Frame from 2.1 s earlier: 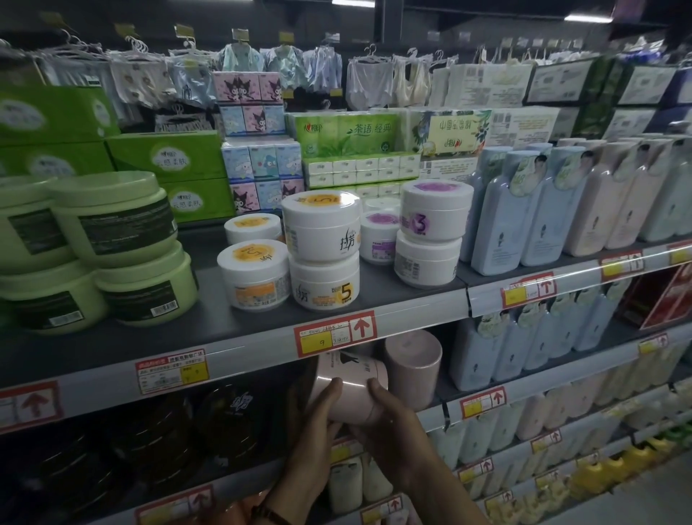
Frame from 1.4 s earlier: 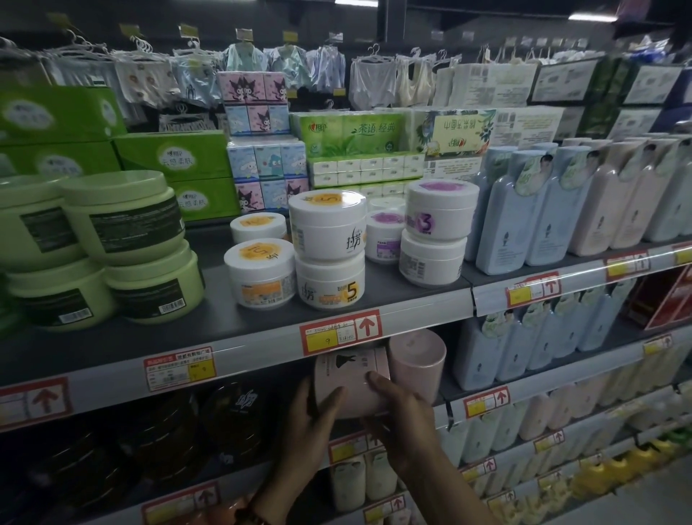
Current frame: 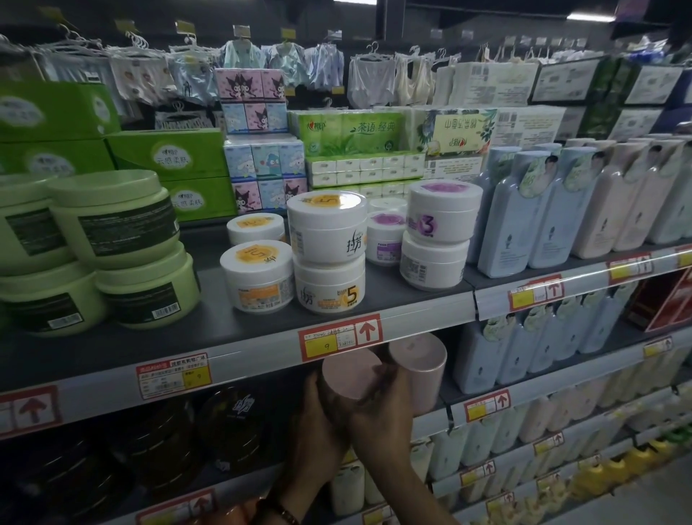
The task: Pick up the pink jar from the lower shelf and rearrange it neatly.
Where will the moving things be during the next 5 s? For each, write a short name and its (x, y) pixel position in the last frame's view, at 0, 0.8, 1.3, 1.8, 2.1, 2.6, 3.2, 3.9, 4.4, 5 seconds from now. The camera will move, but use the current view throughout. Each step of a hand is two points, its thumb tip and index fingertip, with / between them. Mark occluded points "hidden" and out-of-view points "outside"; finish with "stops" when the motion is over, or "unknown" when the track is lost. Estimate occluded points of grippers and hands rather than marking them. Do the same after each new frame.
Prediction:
pink jar: (418, 370) (418, 370) (418, 370) (419, 370) (419, 370) (418, 370) (422, 368) (431, 369) (441, 381) (435, 385)
left hand: (363, 409)/(328, 366) (368, 410)/(329, 375) (383, 432)/(343, 402) (425, 442)/(400, 391) (441, 436)/(396, 376) (436, 431)/(409, 381) (432, 424)/(421, 389) (423, 409)/(437, 410) (413, 395)/(445, 406) (428, 388)/(445, 396)
right hand: (323, 392)/(372, 362) (336, 397)/(372, 366) (395, 394)/(420, 382) (405, 391)/(445, 362) (394, 383)/(443, 344) (390, 373)/(436, 340) (394, 366)/(439, 344) (414, 368)/(460, 342) (434, 367)/(472, 363) (456, 373)/(448, 388)

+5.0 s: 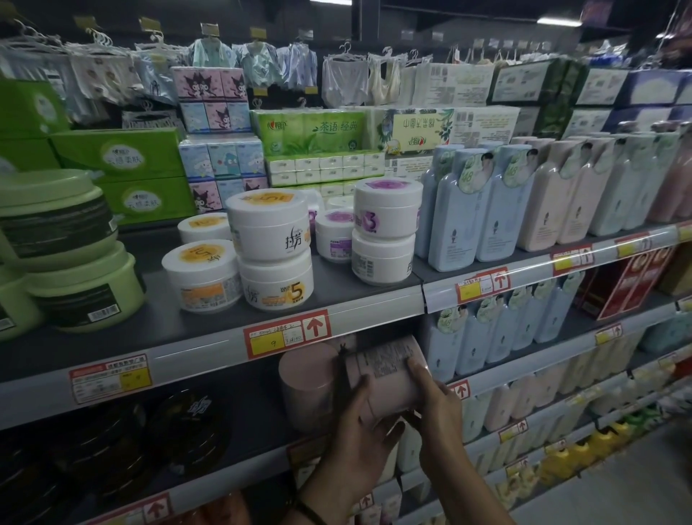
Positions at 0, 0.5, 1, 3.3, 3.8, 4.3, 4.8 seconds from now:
pink jar: (386, 378) (388, 380) (374, 381) (368, 364) stops
left hand: (380, 381)/(399, 388) (391, 383)/(386, 382) (402, 377)/(367, 371) (405, 419)/(368, 378) (364, 431)/(355, 408) (302, 428)/(297, 415) (271, 349)/(292, 351)
right hand: (408, 365)/(402, 380) (408, 382)/(407, 382) (381, 412)/(405, 351) unknown

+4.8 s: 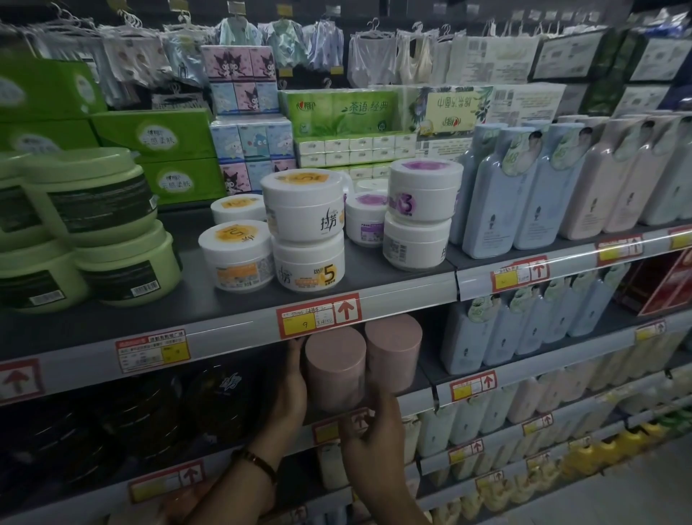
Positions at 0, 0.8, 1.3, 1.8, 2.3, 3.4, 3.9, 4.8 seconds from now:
left hand: (300, 330)/(319, 334) (300, 346)/(324, 339) (297, 357)/(314, 343) (292, 355)/(308, 343) (300, 353)/(320, 344) (308, 365)/(316, 348) (311, 358)/(323, 343) (346, 384)/(317, 375)
right hand: (346, 418)/(358, 380) (329, 419)/(351, 367) (343, 414)/(352, 368) (342, 413)/(354, 372) (333, 427)/(353, 373) (346, 416)/(350, 367) (351, 423)/(356, 370) (364, 405)/(376, 374)

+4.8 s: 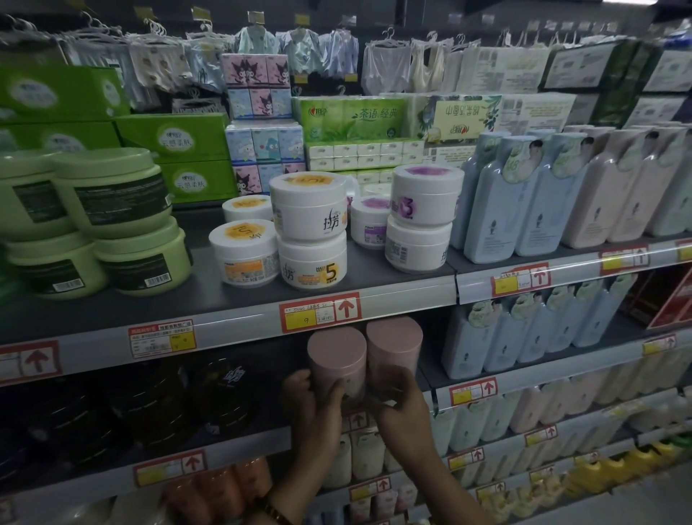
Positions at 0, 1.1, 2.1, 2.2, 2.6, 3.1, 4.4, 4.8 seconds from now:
left hand: (345, 381)/(318, 372) (392, 403)/(388, 374) (389, 411)/(386, 382) (388, 413)/(386, 385) (363, 418)/(358, 400) (344, 403)/(312, 372) (353, 403)/(318, 364) (354, 401)/(321, 364)
right hand: (362, 403)/(375, 373) (370, 361)/(415, 328) (391, 369)/(403, 323) (391, 372)/(404, 323) (377, 385)/(410, 332) (383, 383)/(406, 336) (388, 386)/(400, 332) (392, 388)/(400, 334)

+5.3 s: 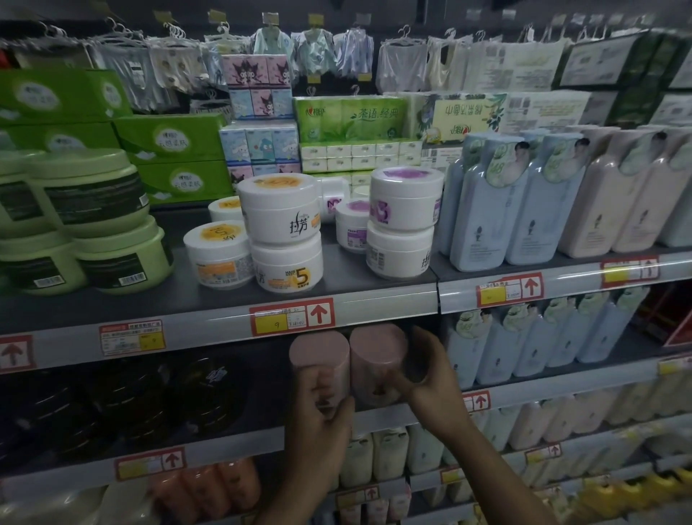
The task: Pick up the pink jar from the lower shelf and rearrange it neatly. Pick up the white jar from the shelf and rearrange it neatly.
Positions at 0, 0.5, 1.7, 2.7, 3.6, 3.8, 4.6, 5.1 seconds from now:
white jar with purple label: (407, 198) (407, 198) (402, 200) (397, 202) (391, 204) stops
left hand: (348, 400)/(336, 378) (373, 363)/(364, 332) (434, 276)/(399, 214) (388, 297)/(388, 224) (380, 280)/(373, 208) (387, 280)/(383, 210) (388, 283)/(391, 212) (383, 280)/(374, 208)
right hand: (383, 373)/(407, 328) (395, 342)/(406, 328) (431, 273)/(418, 225) (433, 299)/(415, 234) (426, 305)/(419, 243) (433, 297)/(421, 236) (427, 300)/(409, 234) (424, 304)/(406, 239)

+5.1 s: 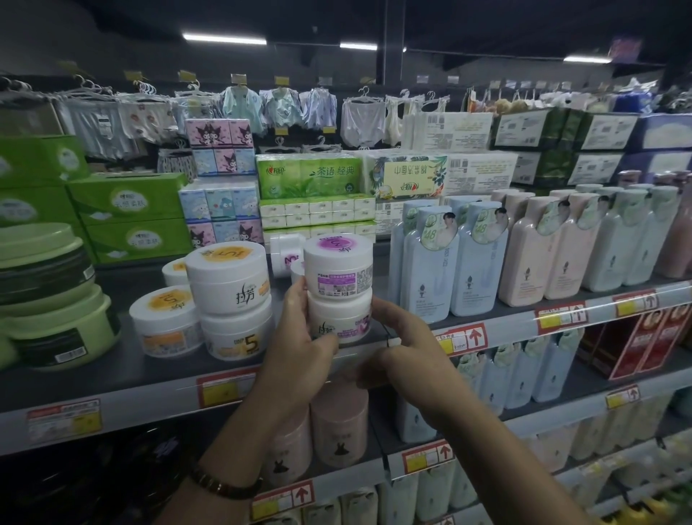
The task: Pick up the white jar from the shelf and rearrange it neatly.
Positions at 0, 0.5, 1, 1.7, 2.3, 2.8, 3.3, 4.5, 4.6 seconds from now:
left hand: (331, 344)/(320, 274) (316, 285)/(318, 264) (293, 256)/(328, 244) (297, 263)/(324, 249) (322, 279)/(327, 259) (313, 313)/(294, 247) (321, 321)/(306, 242) (340, 322)/(304, 255) (340, 323)/(305, 256)
right hand: (370, 367)/(352, 303) (372, 352)/(363, 299) (344, 326)/(364, 262) (357, 322)/(367, 255) (371, 321)/(364, 258) (371, 323)/(369, 262) (356, 330)/(359, 264) (375, 331)/(358, 267) (379, 335)/(359, 267)

